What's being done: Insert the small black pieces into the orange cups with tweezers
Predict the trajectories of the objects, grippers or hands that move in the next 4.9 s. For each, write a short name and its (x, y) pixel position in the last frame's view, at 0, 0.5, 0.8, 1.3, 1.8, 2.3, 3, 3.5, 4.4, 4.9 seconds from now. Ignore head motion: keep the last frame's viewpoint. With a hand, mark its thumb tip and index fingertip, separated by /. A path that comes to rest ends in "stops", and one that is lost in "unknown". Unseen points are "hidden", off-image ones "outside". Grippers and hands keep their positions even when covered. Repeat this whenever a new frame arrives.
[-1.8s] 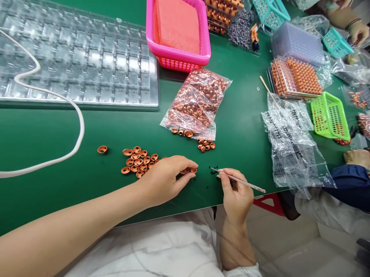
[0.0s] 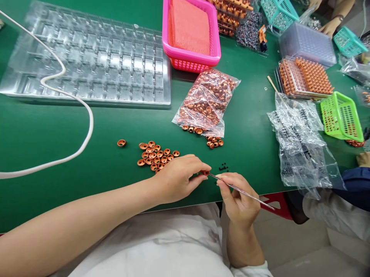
metal tweezers: (242, 191) (237, 198) (238, 199) (239, 197) (241, 196) (229, 209) (223, 215) (223, 220) (247, 226) (249, 206)
small orange cup: (206, 173) (205, 172) (205, 172) (206, 172) (206, 172) (209, 184) (210, 193) (210, 195) (213, 194) (199, 164)
left hand: (206, 174)/(210, 173) (205, 174)/(209, 172) (206, 174)/(210, 172) (207, 174)/(210, 173) (206, 173)/(210, 172) (211, 185)/(215, 184) (213, 192)/(217, 193) (213, 194)/(218, 198) (215, 197)/(219, 195) (198, 165)/(202, 165)
right hand: (219, 183)/(221, 180) (216, 185)/(217, 181) (216, 185)/(218, 181) (217, 185)/(219, 181) (220, 186)/(223, 182) (221, 194)/(215, 187) (219, 201)/(208, 199) (221, 207)/(208, 204) (224, 196)/(225, 197) (234, 188)/(235, 187)

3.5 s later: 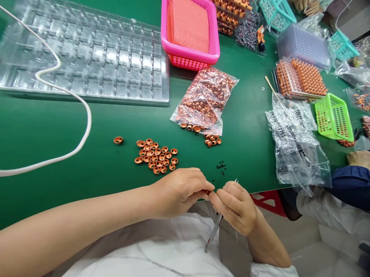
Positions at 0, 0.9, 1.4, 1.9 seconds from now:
metal tweezers: (220, 216) (244, 222) (246, 202) (249, 198)
small orange cup: (208, 192) (211, 191) (196, 162) hidden
left hand: (211, 191)/(216, 195) (213, 194)/(216, 192) (195, 163)/(200, 163) (183, 153)/(179, 155)
right hand: (218, 204)/(206, 201) (222, 193)/(222, 194) (231, 185)/(232, 185) (235, 185)/(236, 183)

